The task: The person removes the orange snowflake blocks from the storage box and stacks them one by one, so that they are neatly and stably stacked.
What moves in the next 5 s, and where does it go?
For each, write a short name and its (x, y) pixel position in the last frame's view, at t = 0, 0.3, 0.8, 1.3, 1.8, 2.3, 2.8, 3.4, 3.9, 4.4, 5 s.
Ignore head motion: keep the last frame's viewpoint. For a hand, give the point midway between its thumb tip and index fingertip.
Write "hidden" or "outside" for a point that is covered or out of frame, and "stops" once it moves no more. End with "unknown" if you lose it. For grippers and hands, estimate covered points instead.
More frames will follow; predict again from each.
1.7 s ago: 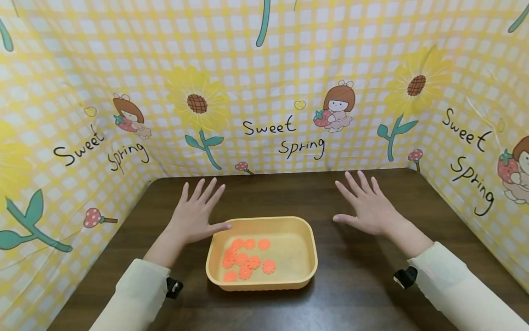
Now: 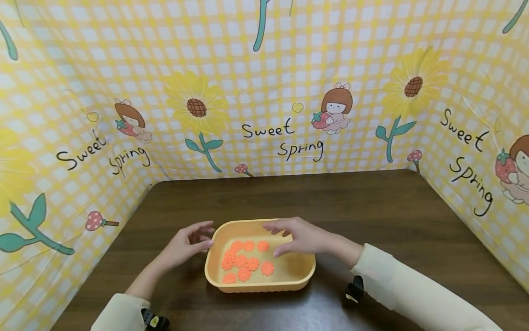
orange snowflake block: (267, 268) (267, 268) (267, 268) (267, 268) (267, 268) (268, 269) (268, 269) (268, 268) (268, 268) (268, 255) (281, 230)
right hand: (258, 239) (254, 247) (257, 261) (259, 267) (259, 268) (260, 268) (260, 268) (260, 267) (260, 267) (259, 254) (272, 229)

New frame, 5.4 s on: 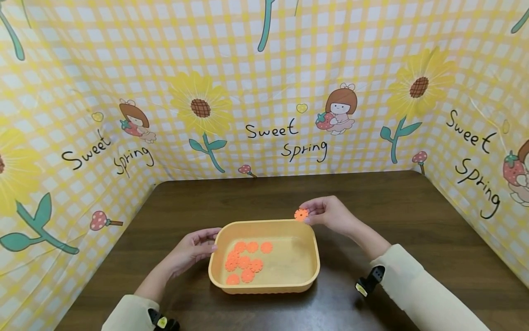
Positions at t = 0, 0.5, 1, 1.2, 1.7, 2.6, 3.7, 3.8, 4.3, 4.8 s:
orange snowflake block: (302, 215) (318, 203) (331, 199) (334, 199) (339, 204) stops
right hand: (293, 215) (309, 203) (321, 199) (325, 200) (330, 202) (330, 206) (323, 201) (320, 199) (299, 203) (274, 217)

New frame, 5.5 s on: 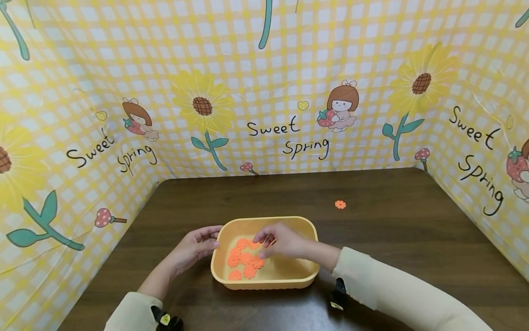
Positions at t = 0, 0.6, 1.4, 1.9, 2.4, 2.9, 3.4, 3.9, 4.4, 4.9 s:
orange snowflake block: (258, 262) (258, 262) (258, 262) (259, 262) (259, 263) (259, 257) (266, 246) (275, 233) (293, 214) (314, 203)
right hand: (249, 248) (247, 256) (250, 262) (249, 261) (250, 263) (251, 258) (257, 247) (266, 233) (283, 216) (304, 204)

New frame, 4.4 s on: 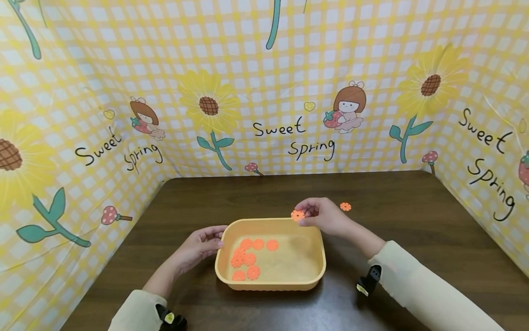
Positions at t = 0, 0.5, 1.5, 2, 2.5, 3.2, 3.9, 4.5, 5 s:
orange snowflake block: (298, 215) (319, 205) (342, 198) (345, 202) stops
right hand: (288, 217) (309, 205) (332, 198) (335, 201) stops

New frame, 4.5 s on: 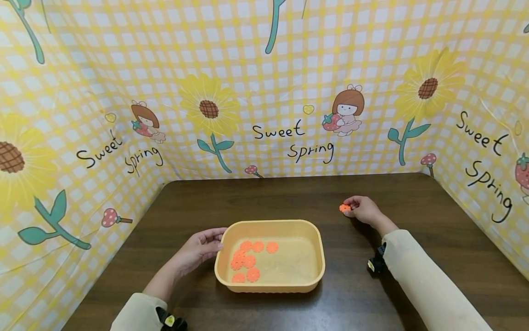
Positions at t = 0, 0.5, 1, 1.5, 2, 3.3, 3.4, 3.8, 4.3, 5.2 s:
right hand: (334, 208) (335, 206) (332, 202) (306, 206) (280, 219) (259, 246) (259, 247) (261, 251) (263, 255) (263, 257)

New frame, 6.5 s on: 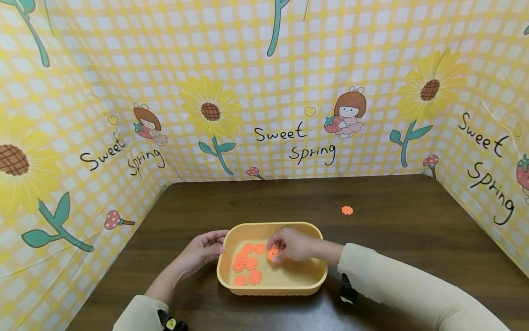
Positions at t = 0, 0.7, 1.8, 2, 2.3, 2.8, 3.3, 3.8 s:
orange snowflake block: (274, 253) (280, 238) (315, 204) (324, 201) (333, 200) (343, 200) (348, 203) (348, 206)
right hand: (263, 254) (269, 239) (303, 202) (311, 200) (321, 200) (330, 199) (335, 201) (336, 205)

